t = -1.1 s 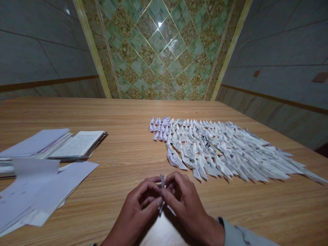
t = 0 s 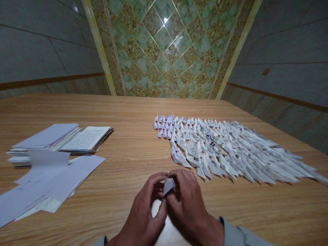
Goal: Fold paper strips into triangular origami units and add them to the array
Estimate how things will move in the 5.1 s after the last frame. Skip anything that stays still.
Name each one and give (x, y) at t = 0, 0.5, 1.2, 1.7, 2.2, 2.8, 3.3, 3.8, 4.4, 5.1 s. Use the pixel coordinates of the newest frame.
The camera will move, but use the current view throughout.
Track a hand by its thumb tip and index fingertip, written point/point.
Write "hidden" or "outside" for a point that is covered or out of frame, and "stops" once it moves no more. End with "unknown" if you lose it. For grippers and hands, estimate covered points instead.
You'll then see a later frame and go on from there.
small folded lavender paper: (168, 187) (164, 193) (158, 196) (161, 206) (163, 192) (165, 197) (170, 186) (168, 188) (165, 191) (168, 190)
left hand: (164, 200)/(168, 180) (162, 191)/(164, 185) (155, 191)/(157, 196) (162, 199)/(165, 212) (155, 184)/(161, 184) (161, 188)/(162, 201) (164, 187)/(161, 189) (163, 188)/(163, 193) (160, 193)/(161, 189) (166, 195)/(170, 179)
right hand: (173, 191)/(167, 185) (172, 192)/(162, 186) (170, 194)/(164, 185) (164, 190)/(168, 195) (170, 183)/(170, 187) (169, 184)/(171, 194) (173, 178)/(174, 185) (168, 187)/(169, 191) (164, 193)/(161, 194) (166, 191)/(163, 192)

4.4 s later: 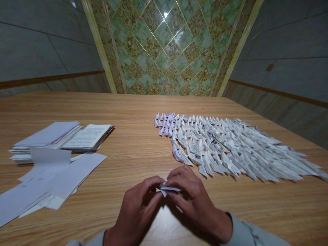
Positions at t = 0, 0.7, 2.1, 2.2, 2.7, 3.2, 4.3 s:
small folded lavender paper: (167, 189) (170, 188) (174, 193) (168, 190) (172, 189) (169, 191) (168, 193)
left hand: (162, 191)/(163, 186) (168, 193)/(172, 177) (167, 195)/(172, 200) (167, 193)/(171, 198) (171, 196)/(171, 199) (164, 188)/(166, 195) (165, 197)/(163, 201)
right hand: (166, 191)/(163, 192) (168, 189)/(165, 190) (167, 194)/(170, 191) (170, 188)/(173, 191) (175, 178)/(179, 184) (172, 182)/(177, 188) (171, 199)/(176, 207)

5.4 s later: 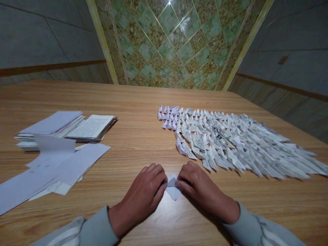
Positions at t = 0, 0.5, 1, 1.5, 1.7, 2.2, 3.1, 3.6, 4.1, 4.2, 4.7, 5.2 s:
small folded lavender paper: (173, 188) (173, 188) (173, 187) (173, 183) (174, 182) (173, 185) (171, 186) (171, 184) (174, 177) (173, 176) (169, 183) (170, 182)
left hand: (166, 182)/(165, 188) (166, 181)/(163, 185) (166, 182)/(162, 183) (169, 180)/(167, 189) (169, 181)/(167, 194) (170, 187)/(175, 188) (169, 184)/(163, 194) (168, 181)/(165, 185) (165, 179)/(166, 173) (163, 180)/(167, 171) (165, 187)/(164, 191) (167, 187)/(164, 192)
right hand: (176, 183)/(179, 187) (177, 180)/(180, 182) (177, 182)/(178, 178) (175, 176)/(178, 181) (176, 176)/(176, 176) (176, 178)/(178, 185) (175, 177)/(181, 189) (170, 191)/(174, 186) (173, 179)/(176, 183) (174, 176)/(176, 180) (172, 185)/(175, 188) (174, 185)/(173, 185)

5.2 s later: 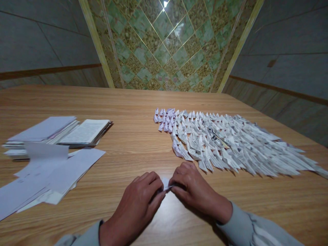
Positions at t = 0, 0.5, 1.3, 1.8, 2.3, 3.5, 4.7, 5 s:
left hand: (163, 191)/(161, 195) (159, 184)/(157, 191) (158, 183)/(156, 188) (162, 187)/(160, 189) (163, 184)/(161, 186) (160, 180)/(160, 184) (161, 184)/(162, 189) (159, 183)/(161, 185)
right hand: (170, 188)/(170, 189) (170, 181)/(168, 182) (169, 180)/(166, 179) (169, 180)/(169, 181) (166, 182)/(169, 184) (173, 177)/(177, 182) (172, 183)/(171, 188) (172, 186)/(172, 179)

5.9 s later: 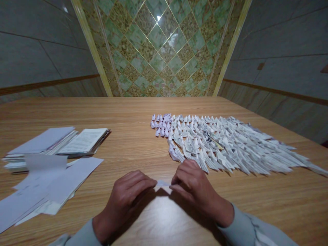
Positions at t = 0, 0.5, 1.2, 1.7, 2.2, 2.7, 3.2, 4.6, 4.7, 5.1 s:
small folded lavender paper: (163, 184) (165, 192) (166, 180) (159, 182) (165, 182) (164, 183) (163, 187) (160, 186) (157, 185) (158, 189)
left hand: (153, 187)/(157, 187) (158, 195)/(160, 196) (159, 192)/(164, 189) (163, 188)/(164, 182) (164, 192)/(168, 186) (164, 191)/(165, 182) (162, 189)/(166, 177) (159, 182)/(157, 173) (161, 184)/(156, 172) (165, 191)/(161, 175)
right hand: (168, 185)/(174, 188) (161, 196)/(167, 194) (169, 182)/(167, 186) (164, 189)/(160, 189) (163, 188)/(168, 191) (163, 189)/(166, 186) (165, 183)/(165, 184) (168, 192)/(162, 195) (168, 192)/(161, 191) (162, 191)/(164, 194)

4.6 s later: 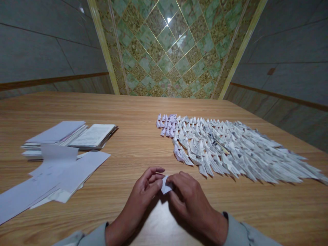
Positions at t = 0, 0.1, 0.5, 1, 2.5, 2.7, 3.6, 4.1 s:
small folded lavender paper: (166, 185) (163, 184) (163, 187) (165, 188) (168, 187) (168, 192) stops
left hand: (165, 180)/(163, 172) (167, 182)/(162, 171) (170, 190)/(166, 174) (171, 191)/(166, 203) (169, 186)/(168, 190) (170, 189)/(168, 198) (168, 188)/(165, 196) (170, 187)/(166, 193)
right hand: (173, 192)/(167, 193) (173, 191)/(166, 190) (167, 189)/(169, 192) (169, 186)/(171, 193) (169, 181)/(175, 193) (167, 185)/(170, 191) (169, 183)/(172, 191) (172, 186)/(172, 192)

